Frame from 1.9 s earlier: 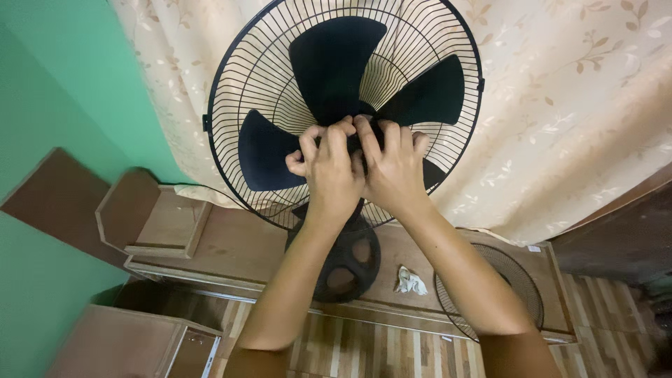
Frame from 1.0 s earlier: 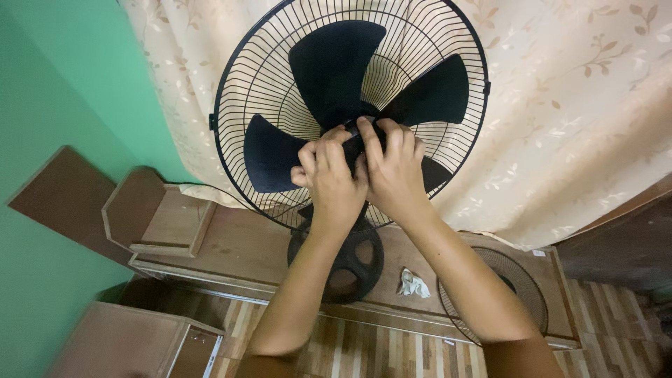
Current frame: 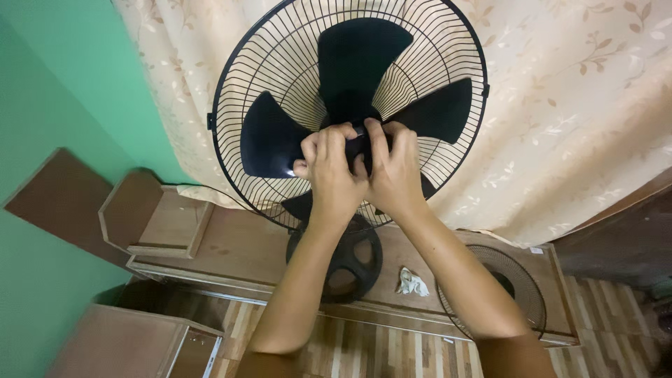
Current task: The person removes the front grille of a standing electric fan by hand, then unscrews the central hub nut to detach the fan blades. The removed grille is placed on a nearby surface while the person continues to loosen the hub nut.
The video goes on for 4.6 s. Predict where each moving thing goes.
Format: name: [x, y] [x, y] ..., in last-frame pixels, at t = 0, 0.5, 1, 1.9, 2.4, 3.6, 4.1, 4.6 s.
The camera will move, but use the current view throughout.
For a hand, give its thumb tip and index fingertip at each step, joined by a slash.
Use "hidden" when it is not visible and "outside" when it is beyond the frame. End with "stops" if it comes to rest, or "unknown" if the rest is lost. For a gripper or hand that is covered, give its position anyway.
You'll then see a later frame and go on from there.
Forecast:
right hand: [362, 158]/[369, 119] [358, 161]/[376, 120] [366, 176]/[345, 130] [361, 170]/[370, 115] [362, 159]/[369, 118] [360, 159]/[367, 122] [363, 161]/[371, 125] [357, 165]/[366, 121]

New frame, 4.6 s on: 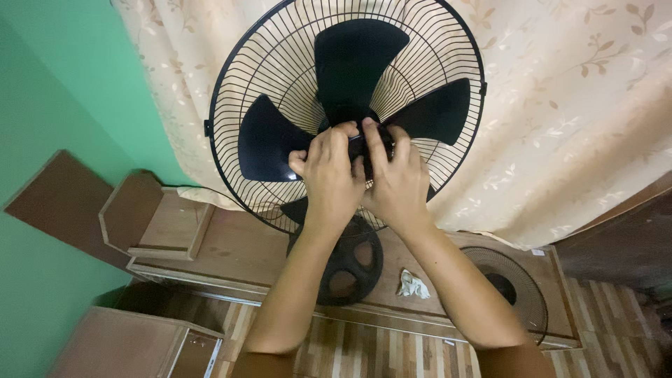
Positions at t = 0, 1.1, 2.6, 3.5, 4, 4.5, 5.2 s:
left hand: [358, 161]/[352, 129] [358, 156]/[364, 129] [354, 150]/[367, 132] [355, 150]/[364, 122] [361, 153]/[367, 124] [354, 159]/[359, 122] [362, 149]/[373, 123]
right hand: [359, 165]/[368, 120] [364, 157]/[376, 121] [358, 154]/[378, 129] [350, 188]/[367, 141] [359, 172]/[346, 146] [357, 172]/[349, 135] [354, 161]/[367, 128]

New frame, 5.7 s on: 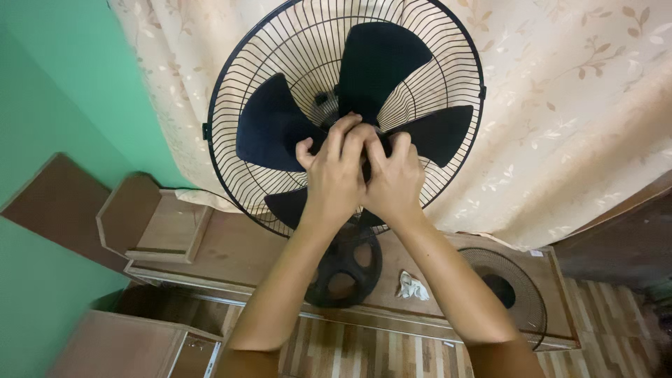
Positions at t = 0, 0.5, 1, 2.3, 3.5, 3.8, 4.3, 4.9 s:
left hand: [360, 151]/[369, 129] [355, 161]/[362, 130] [359, 162]/[364, 132] [356, 159]/[348, 127] [358, 160]/[348, 124] [357, 160]/[346, 126] [359, 164]/[343, 132] [360, 162]/[343, 132]
right hand: [352, 162]/[368, 129] [357, 163]/[365, 129] [357, 162]/[371, 125] [352, 170]/[342, 136] [360, 159]/[364, 124] stops

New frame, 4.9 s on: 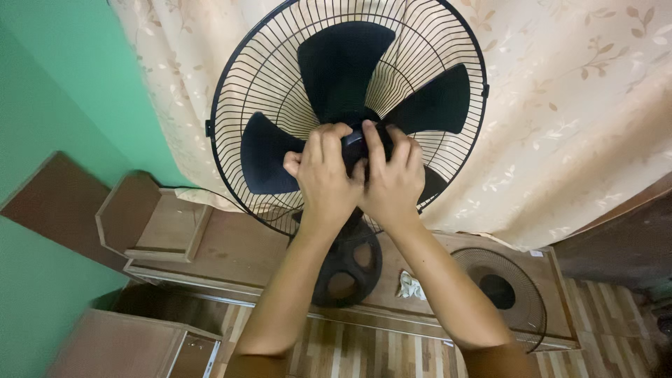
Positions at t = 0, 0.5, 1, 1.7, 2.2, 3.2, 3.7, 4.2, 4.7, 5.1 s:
black fan blade assembly with central hub: [356, 149] [355, 146] [356, 148] [359, 147] [359, 149] [369, 154] [378, 155] [373, 154] [364, 151] [359, 144]
left hand: [361, 160]/[345, 130] [355, 165]/[344, 132] [358, 153]/[347, 124] [361, 151]/[352, 126] [365, 162]/[361, 128] [376, 159]/[376, 130] [376, 164]/[383, 137] [382, 164]/[385, 136] [366, 158]/[373, 131] [364, 154]/[367, 125]
right hand: [362, 160]/[368, 121] [358, 167]/[347, 121] [353, 173]/[349, 123] [360, 161]/[360, 120] [367, 165]/[372, 125] [376, 166]/[381, 131] [375, 165]/[394, 134] [366, 165]/[394, 131] [362, 160]/[386, 125] [356, 177]/[367, 125]

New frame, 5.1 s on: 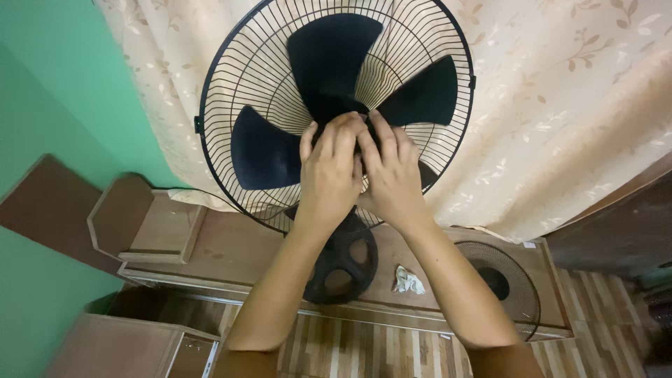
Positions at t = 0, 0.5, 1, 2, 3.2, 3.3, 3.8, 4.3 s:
right hand: [351, 175]/[360, 123] [355, 156]/[357, 119] [355, 156]/[358, 126] [361, 158]/[361, 132] [356, 161]/[376, 124] [354, 160]/[373, 118] [352, 161]/[360, 113] [356, 164]/[354, 126]

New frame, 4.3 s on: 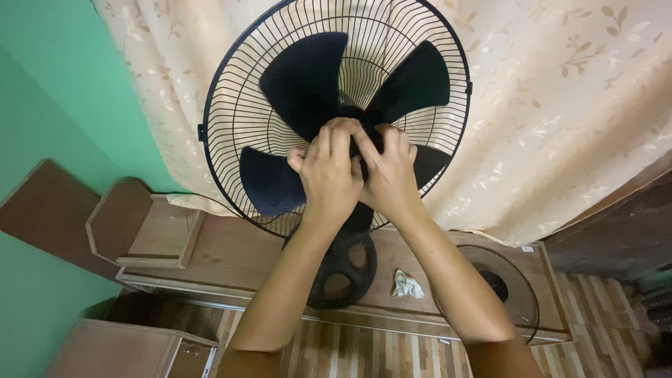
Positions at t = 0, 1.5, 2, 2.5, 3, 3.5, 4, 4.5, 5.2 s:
right hand: [355, 166]/[354, 128] [357, 166]/[371, 112] [361, 174]/[344, 131] [358, 169]/[354, 122] [362, 165]/[359, 122] [363, 162]/[362, 122] [361, 162]/[366, 119] [364, 158]/[376, 121] [352, 174]/[341, 135]

